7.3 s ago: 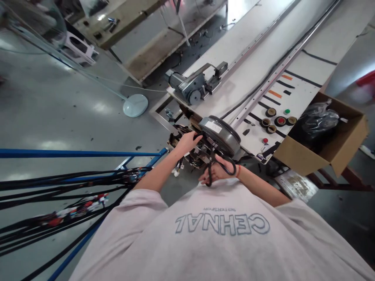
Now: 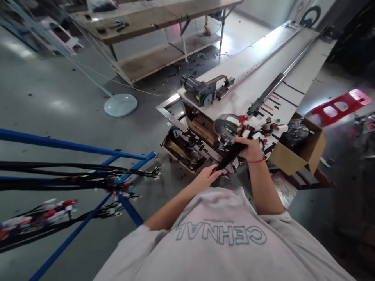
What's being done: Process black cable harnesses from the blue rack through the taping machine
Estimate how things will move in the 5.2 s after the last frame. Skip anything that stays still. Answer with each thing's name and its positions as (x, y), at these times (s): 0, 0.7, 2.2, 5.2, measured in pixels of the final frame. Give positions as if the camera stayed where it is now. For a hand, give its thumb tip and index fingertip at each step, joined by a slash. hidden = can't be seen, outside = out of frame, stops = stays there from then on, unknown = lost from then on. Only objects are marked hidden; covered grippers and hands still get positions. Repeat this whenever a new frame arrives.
black cable harness: (221, 165) (214, 143) (214, 139) (217, 147)
left hand: (223, 171)/(220, 174) (217, 148)/(215, 153) (216, 139)/(214, 143) (226, 137)/(229, 135)
right hand: (233, 138)/(238, 135) (223, 131)/(222, 131) (222, 145)/(223, 143) (243, 108)/(241, 113)

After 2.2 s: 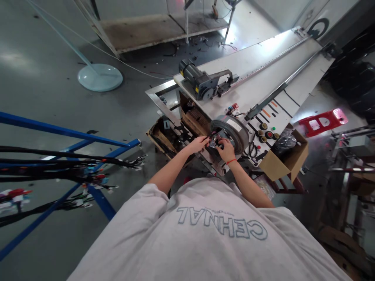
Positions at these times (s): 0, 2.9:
black cable harness: (210, 140) (211, 149)
left hand: (212, 140)/(209, 144) (222, 139)/(225, 136)
right hand: (217, 147)/(218, 145) (244, 111)/(240, 116)

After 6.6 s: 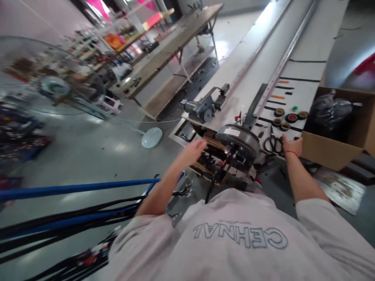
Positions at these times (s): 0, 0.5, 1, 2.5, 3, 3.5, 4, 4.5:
black cable harness: (219, 173) (230, 161) (226, 161) (227, 167) (224, 177) (226, 168) (229, 167) (224, 171)
left hand: (216, 150)/(216, 153) (230, 157)/(231, 167) (230, 160)/(230, 167) (227, 162)/(230, 172) (216, 190)/(216, 200) (218, 182)/(221, 188) (226, 172)/(228, 180) (222, 182)/(220, 190)

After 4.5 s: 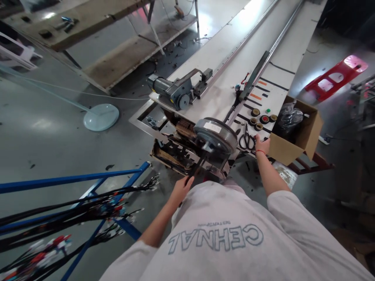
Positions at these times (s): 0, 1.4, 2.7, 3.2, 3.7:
black cable harness: (197, 165) (203, 161) hidden (203, 153) (210, 148)
left hand: (194, 178)/(191, 186) (205, 167)/(204, 170) unknown
right hand: (257, 135)/(267, 137) (257, 135)/(267, 138) (232, 121)/(228, 121) unknown

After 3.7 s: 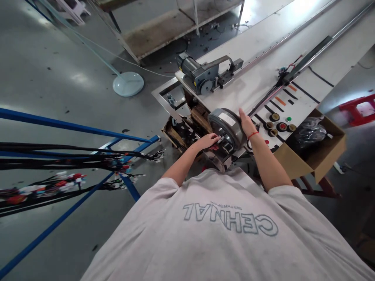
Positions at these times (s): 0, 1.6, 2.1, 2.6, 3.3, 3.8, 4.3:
black cable harness: (218, 140) (215, 139) (223, 143) (217, 146) (210, 152) (213, 146) (209, 139)
black scissors: hidden (259, 156) (254, 139) stops
left hand: (222, 136)/(220, 140) (214, 136)/(217, 141) (229, 146)/(230, 147) (220, 147)/(219, 146) (207, 160)/(205, 162) (212, 149)/(211, 152) (209, 140)/(210, 143)
right hand: (241, 109)/(234, 120) (252, 150)/(253, 162) (276, 124)/(279, 123) (275, 124)/(283, 122) (275, 123)/(283, 122) (280, 119)/(286, 118) (211, 144)/(211, 140)

